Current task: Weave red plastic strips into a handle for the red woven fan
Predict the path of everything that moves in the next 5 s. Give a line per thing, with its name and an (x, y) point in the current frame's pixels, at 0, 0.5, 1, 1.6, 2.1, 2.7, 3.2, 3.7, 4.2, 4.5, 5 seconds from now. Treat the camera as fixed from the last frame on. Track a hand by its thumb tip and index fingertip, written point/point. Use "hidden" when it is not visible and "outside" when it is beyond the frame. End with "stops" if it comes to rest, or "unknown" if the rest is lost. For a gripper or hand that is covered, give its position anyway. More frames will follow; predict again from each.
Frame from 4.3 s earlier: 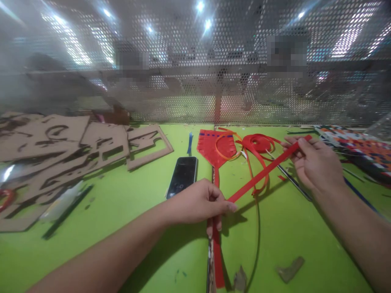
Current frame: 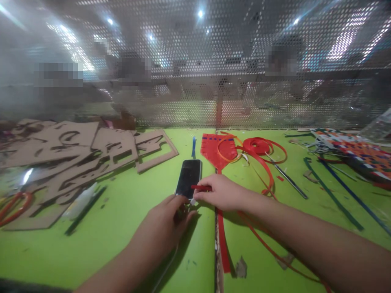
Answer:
bunch of red plastic strips: (260, 238) (265, 240) (269, 235) (271, 239) (270, 238) (271, 239) (271, 239) (271, 239) (271, 235) (258, 208) (262, 174)
white charging cable: (191, 203) (187, 209) (186, 206) (186, 204) (186, 204) (186, 204) (186, 204) (172, 256) (172, 251) (187, 208) (187, 208)
left hand: (191, 209)/(189, 211) (183, 213)/(180, 229) (185, 210)/(181, 225) (185, 211)/(181, 220) (186, 211)/(181, 221) (187, 207)/(179, 220) (187, 207)/(179, 219) (188, 205)/(180, 218) (194, 199)/(181, 213) (250, 204)/(236, 197) (252, 207)/(245, 226)
right hand: (195, 198)/(194, 200) (193, 191)/(188, 184) (194, 192)/(186, 184) (193, 192)/(187, 182) (194, 192)/(186, 183) (194, 192)/(186, 183) (194, 192)/(186, 183) (195, 192)/(186, 183) (193, 185)/(186, 181) (224, 119)/(211, 122) (296, 127)/(279, 128)

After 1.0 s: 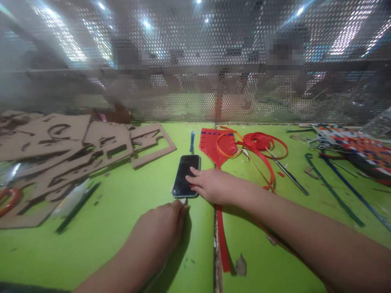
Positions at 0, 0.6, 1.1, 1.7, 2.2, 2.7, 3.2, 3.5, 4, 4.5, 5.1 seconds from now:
bunch of red plastic strips: (269, 232) (271, 236) (270, 235) (271, 235) (271, 235) (271, 235) (271, 232) (260, 206) (264, 171) (250, 191) (262, 182)
white charging cable: (185, 203) (185, 201) (185, 201) (184, 200) (184, 200) (170, 253) (170, 249) (185, 205) stops
left hand: (183, 207)/(179, 221) (183, 207)/(179, 217) (184, 207)/(179, 218) (185, 204)/(177, 216) (185, 203)/(178, 215) (187, 202)/(178, 215) (193, 195)/(179, 209) (252, 202)/(236, 194) (254, 204)/(246, 223) (252, 214)/(240, 228) (252, 202)/(252, 221)
right hand: (192, 189)/(185, 180) (192, 189)/(185, 178) (192, 188)/(185, 179) (193, 188)/(184, 178) (193, 188)/(185, 179) (193, 188)/(184, 179) (192, 181)/(184, 177) (226, 111)/(211, 114) (302, 121)/(284, 122) (239, 181)/(231, 187) (270, 147)/(265, 163)

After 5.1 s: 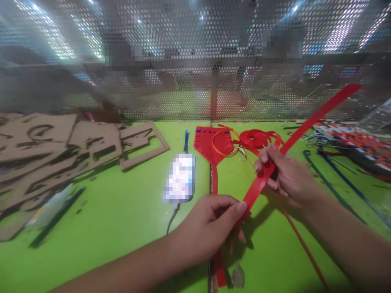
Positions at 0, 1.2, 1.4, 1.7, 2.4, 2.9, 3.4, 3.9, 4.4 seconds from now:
bunch of red plastic strips: (260, 183) (262, 191) (264, 191) (269, 184) (273, 178) (276, 176) (254, 177) (210, 189) (216, 185)
long red plastic strip: (293, 228) (293, 228) (293, 228) (293, 228) (293, 228) (293, 228) (293, 228) (281, 209) (241, 202)
left hand: (249, 206)/(250, 224) (245, 242)/(237, 250) (245, 244)/(231, 259) (244, 228)/(226, 250) (246, 215)/(233, 229) (243, 210)/(231, 225) (255, 223)/(246, 226) (214, 174)/(223, 181) (221, 180)/(226, 185)
right hand: (268, 145)/(262, 162) (289, 132)/(286, 135) (290, 131)/(283, 135) (303, 127)/(292, 135) (317, 130)/(306, 132) (325, 131)/(315, 130) (293, 129)/(281, 138) (259, 170)/(271, 171) (244, 180)/(245, 168)

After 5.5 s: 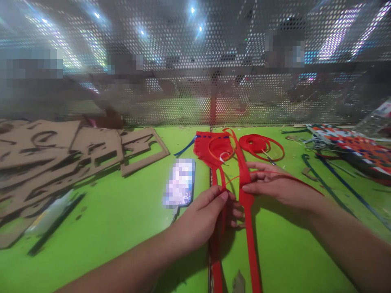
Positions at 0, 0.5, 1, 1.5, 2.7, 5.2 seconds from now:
bunch of red plastic strips: (221, 191) (201, 183) (215, 190) (218, 180) (223, 185) (237, 206)
long red plastic strip: (247, 199) (287, 184) (318, 209) (241, 200) (266, 187) (267, 220)
left hand: (228, 193)/(235, 198) (201, 167)/(216, 177) (218, 180)/(228, 184) (233, 189)/(235, 178) (229, 202)/(237, 204) (234, 209)/(242, 205)
right hand: (242, 188)/(239, 165) (295, 168)/(293, 161) (344, 203)/(334, 197) (237, 202)/(227, 188) (262, 183)/(256, 176) unknown

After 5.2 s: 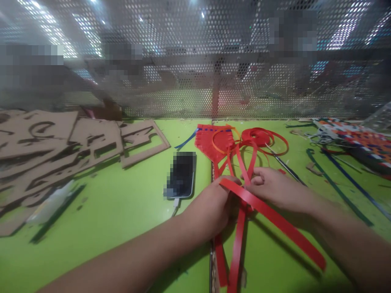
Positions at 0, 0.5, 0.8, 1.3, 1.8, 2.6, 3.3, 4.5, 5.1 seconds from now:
bunch of red plastic strips: (238, 199) (238, 199) (236, 195) (237, 194) (237, 189) (228, 187) (229, 185) (233, 192) (234, 192)
long red plastic strip: (269, 213) (274, 199) (276, 208) (269, 184) (246, 152) (200, 134) (289, 123) hidden (253, 157)
left hand: (236, 202)/(243, 199) (236, 200)/(243, 201) (237, 202)/(243, 203) (235, 199)/(239, 201) (228, 190)/(233, 181) (234, 184)/(230, 190) (231, 184)/(228, 190) (244, 188)/(229, 196) (240, 192)/(238, 199)

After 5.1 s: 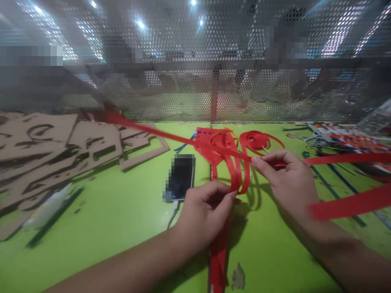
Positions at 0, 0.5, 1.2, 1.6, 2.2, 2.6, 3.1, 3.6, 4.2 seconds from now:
bunch of red plastic strips: (232, 194) (233, 191) (233, 185) (226, 183) (225, 186) (224, 186) (222, 182) (226, 186) (216, 184)
long red plastic strip: (250, 160) (258, 159) (263, 162) (252, 172) (247, 177) (243, 178) (245, 170) (244, 182) (248, 174)
left hand: (237, 194)/(236, 201) (235, 205)/(243, 199) (226, 202)/(244, 186) (229, 184)/(226, 178) (232, 180)/(221, 183) (231, 179)/(230, 176) (227, 177)/(230, 177) (231, 183)/(234, 182) (221, 179)/(226, 181)
right hand: (252, 157)/(261, 162) (254, 156)/(263, 161) (246, 166)/(255, 168) (241, 173)/(238, 166) (240, 180)/(233, 166) (237, 185)/(226, 174) (242, 169)/(248, 147) (237, 173)/(257, 140) (239, 184)/(278, 133)

